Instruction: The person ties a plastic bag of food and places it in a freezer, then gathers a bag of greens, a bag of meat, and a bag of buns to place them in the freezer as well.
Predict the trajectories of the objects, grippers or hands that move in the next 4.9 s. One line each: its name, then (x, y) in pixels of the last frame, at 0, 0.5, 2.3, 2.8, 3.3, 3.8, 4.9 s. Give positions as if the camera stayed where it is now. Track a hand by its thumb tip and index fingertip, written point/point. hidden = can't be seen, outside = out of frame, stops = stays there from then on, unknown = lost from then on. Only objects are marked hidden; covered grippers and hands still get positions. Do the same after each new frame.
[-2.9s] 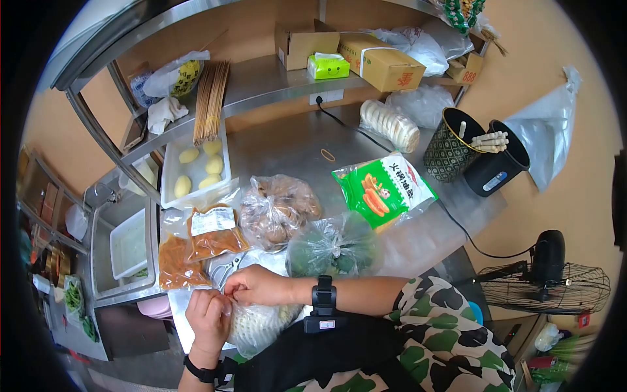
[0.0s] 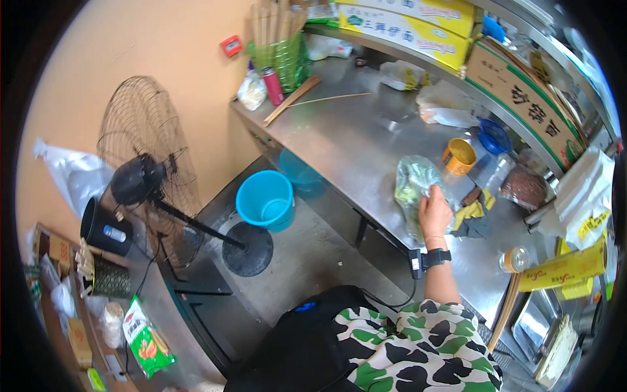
clear bag of greens: hidden (407, 191) hidden (158, 328) (164, 348) (161, 348) (170, 338)
clear bag of brown meat: outside outside outside outside outside outside (184, 352)
steel freezer door: (318, 201) (318, 201) (318, 201) hidden hidden hidden (308, 192)

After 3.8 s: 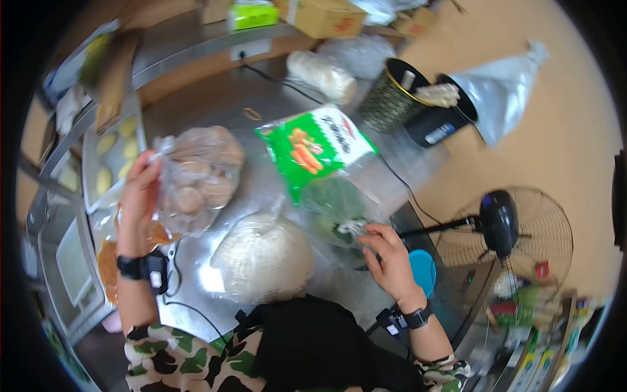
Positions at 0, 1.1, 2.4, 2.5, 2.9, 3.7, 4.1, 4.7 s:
clear bag of brown meat: (198, 178) (371, 303) (384, 353) (374, 366) (375, 359) hidden hidden hidden
steel freezer door: hidden (434, 349) (449, 334) (447, 334) (437, 327) (442, 319) (441, 326) (440, 333)
left hand: (156, 164)/(159, 153) (385, 301)/(383, 295) (404, 367)/(408, 364) (411, 364)/(418, 361) (409, 342)/(412, 341) (411, 334)/(422, 332) (406, 349)/(416, 345) (276, 234)/(263, 217)
right hand: (367, 253)/(363, 240) (417, 379)/(414, 382) (381, 369)/(384, 363) (382, 371)/(383, 367) (383, 370)/(378, 368) (428, 346)/(425, 346) (379, 361)/(376, 359) (385, 360)/(387, 359)

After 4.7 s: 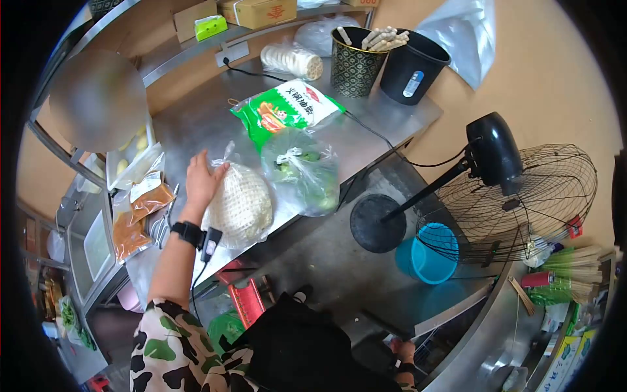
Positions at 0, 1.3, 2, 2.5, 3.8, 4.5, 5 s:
clear bag of pale round food: (238, 204) (393, 345) (378, 312) (447, 342) (438, 341) hidden hidden
clear bag of greens: (302, 171) (302, 171) (302, 171) (302, 171) (302, 171) (302, 171) (313, 178)
steel freezer door: (451, 309) (451, 309) (433, 295) (449, 291) (442, 286) (436, 325) (436, 325)
steel freezer door: (397, 378) (397, 378) (397, 378) (397, 378) (397, 378) (397, 378) (383, 381)
left hand: (222, 169)/(211, 155) (413, 344)/(410, 341) (425, 296)/(441, 295) (427, 294)/(442, 291) (427, 303)/(444, 297) (313, 235)/(323, 228) (292, 169)/(295, 162)
right hand: (391, 343)/(393, 342) (375, 355)/(390, 359) (378, 322)/(388, 326) (443, 355)/(442, 353) (422, 349)/(417, 347) (385, 375)/(392, 372) (395, 385)/(402, 382)

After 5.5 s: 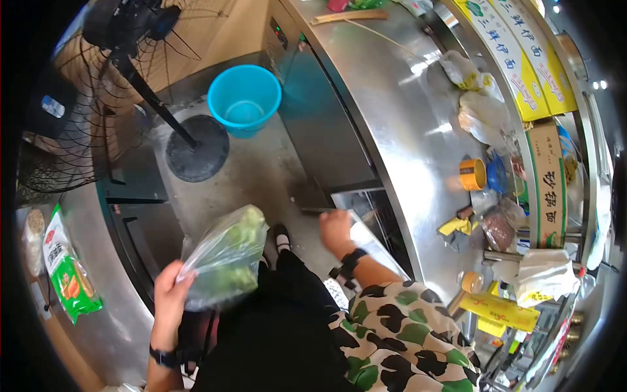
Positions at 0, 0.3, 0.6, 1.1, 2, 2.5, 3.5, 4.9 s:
clear bag of greens: (225, 259) (242, 232) (276, 224) (380, 218) hidden hidden hidden (312, 209)
steel freezer door: (367, 240) (328, 280) (326, 265) (326, 265) (342, 240) (348, 229) (365, 225) (320, 268)
left hand: (191, 278)/(189, 280) (256, 252)/(256, 250) (294, 241)/(296, 236) (285, 264)/(280, 259) (305, 252)/(304, 248) (324, 235)/(316, 231) (345, 211)/(344, 215) (293, 288)/(295, 286)
right hand: (333, 222)/(333, 219) (290, 261)/(298, 225) (300, 241)/(294, 228) (379, 231)/(390, 229) (378, 231)/(380, 232) (364, 227)/(366, 225) (377, 211)/(376, 207) (306, 229)/(309, 221)

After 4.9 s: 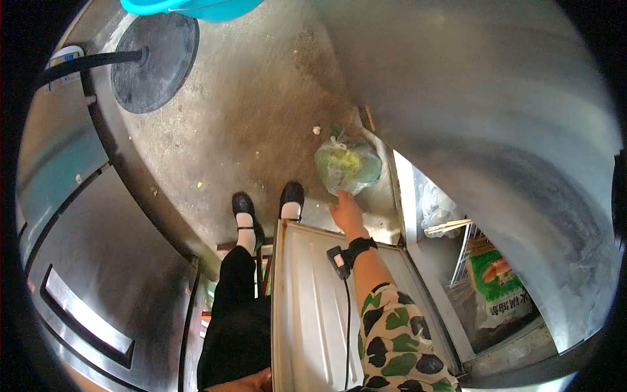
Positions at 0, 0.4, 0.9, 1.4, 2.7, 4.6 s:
clear bag of greens: (348, 165) (348, 165) (345, 162) (337, 177) (432, 219) hidden
steel freezer door: (338, 309) (332, 320) (335, 305) (361, 313) (352, 312) (352, 312)
left hand: outside/(285, 363) outside/(285, 369) (260, 373)/(269, 353) (260, 387)/(273, 373) (244, 315)/(245, 306) outside
right hand: (330, 208)/(338, 190) (381, 205)/(381, 196) (353, 176)/(364, 148) (331, 195)/(332, 197) (434, 229)/(433, 229) (330, 382)/(345, 341)

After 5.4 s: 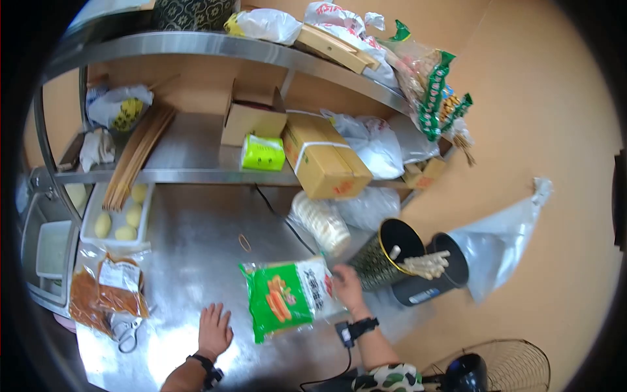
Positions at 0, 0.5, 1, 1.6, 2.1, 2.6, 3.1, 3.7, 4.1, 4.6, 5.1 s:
bag of white buns: (321, 223) (308, 223) (270, 312) outside hidden hidden hidden hidden hidden hidden outside
left hand: (229, 330)/(228, 314) (233, 326)/(232, 310) (228, 325)/(222, 313) outside outside unknown
right hand: (332, 279)/(336, 267) (316, 214)/(323, 212) (299, 306)/(295, 301) outside unknown

